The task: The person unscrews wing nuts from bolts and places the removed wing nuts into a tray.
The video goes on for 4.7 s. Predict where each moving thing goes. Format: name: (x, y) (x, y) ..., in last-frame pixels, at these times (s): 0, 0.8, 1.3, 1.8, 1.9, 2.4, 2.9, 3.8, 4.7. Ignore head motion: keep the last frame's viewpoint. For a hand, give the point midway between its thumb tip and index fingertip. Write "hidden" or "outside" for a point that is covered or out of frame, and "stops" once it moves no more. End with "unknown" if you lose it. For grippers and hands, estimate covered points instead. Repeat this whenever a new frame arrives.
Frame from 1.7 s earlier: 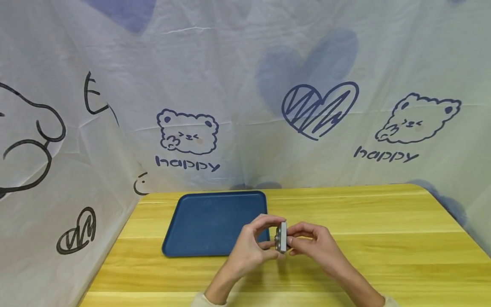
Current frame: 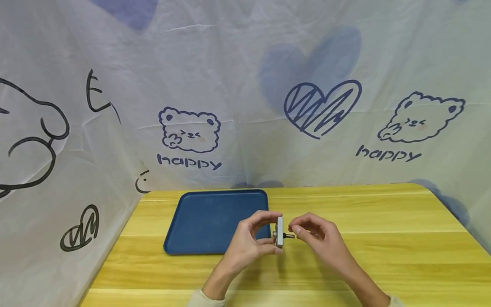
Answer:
right hand: (287, 223) (283, 230) (283, 230) (282, 233) (281, 234) (284, 226) (285, 224) (282, 231) (280, 234)

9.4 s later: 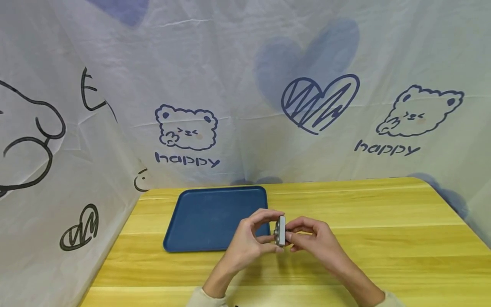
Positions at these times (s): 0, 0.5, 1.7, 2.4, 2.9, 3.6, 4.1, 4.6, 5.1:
right hand: (281, 228) (281, 227) (287, 217) (282, 226) (281, 225) (280, 232) (284, 225) (283, 222) (281, 228)

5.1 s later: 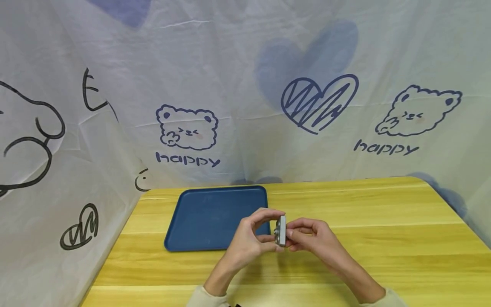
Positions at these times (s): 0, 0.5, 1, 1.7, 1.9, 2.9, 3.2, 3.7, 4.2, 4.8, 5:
right hand: (282, 227) (282, 226) (281, 229) (282, 221) (285, 216) (282, 227) (282, 227) (281, 227) (280, 227) (287, 217) (285, 219)

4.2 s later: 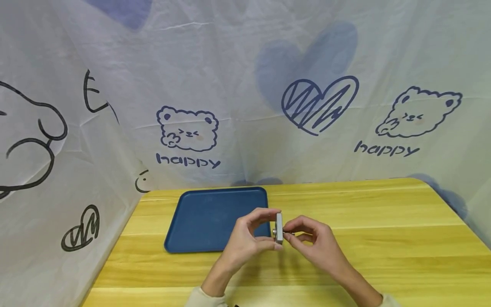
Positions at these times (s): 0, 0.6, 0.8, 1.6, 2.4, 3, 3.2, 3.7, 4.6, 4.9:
right hand: (281, 229) (287, 219) (286, 221) (283, 229) (282, 230) (281, 230) (284, 222) (282, 225) stops

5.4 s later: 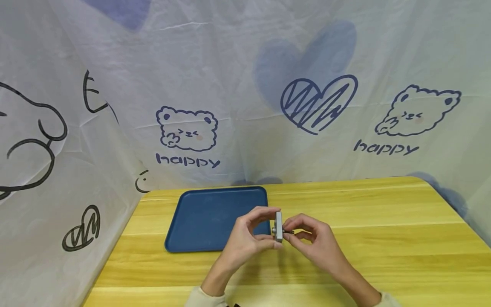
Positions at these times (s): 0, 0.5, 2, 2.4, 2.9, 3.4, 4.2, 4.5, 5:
right hand: (281, 229) (285, 219) (281, 228) (281, 229) (285, 220) (284, 224) (282, 229) stops

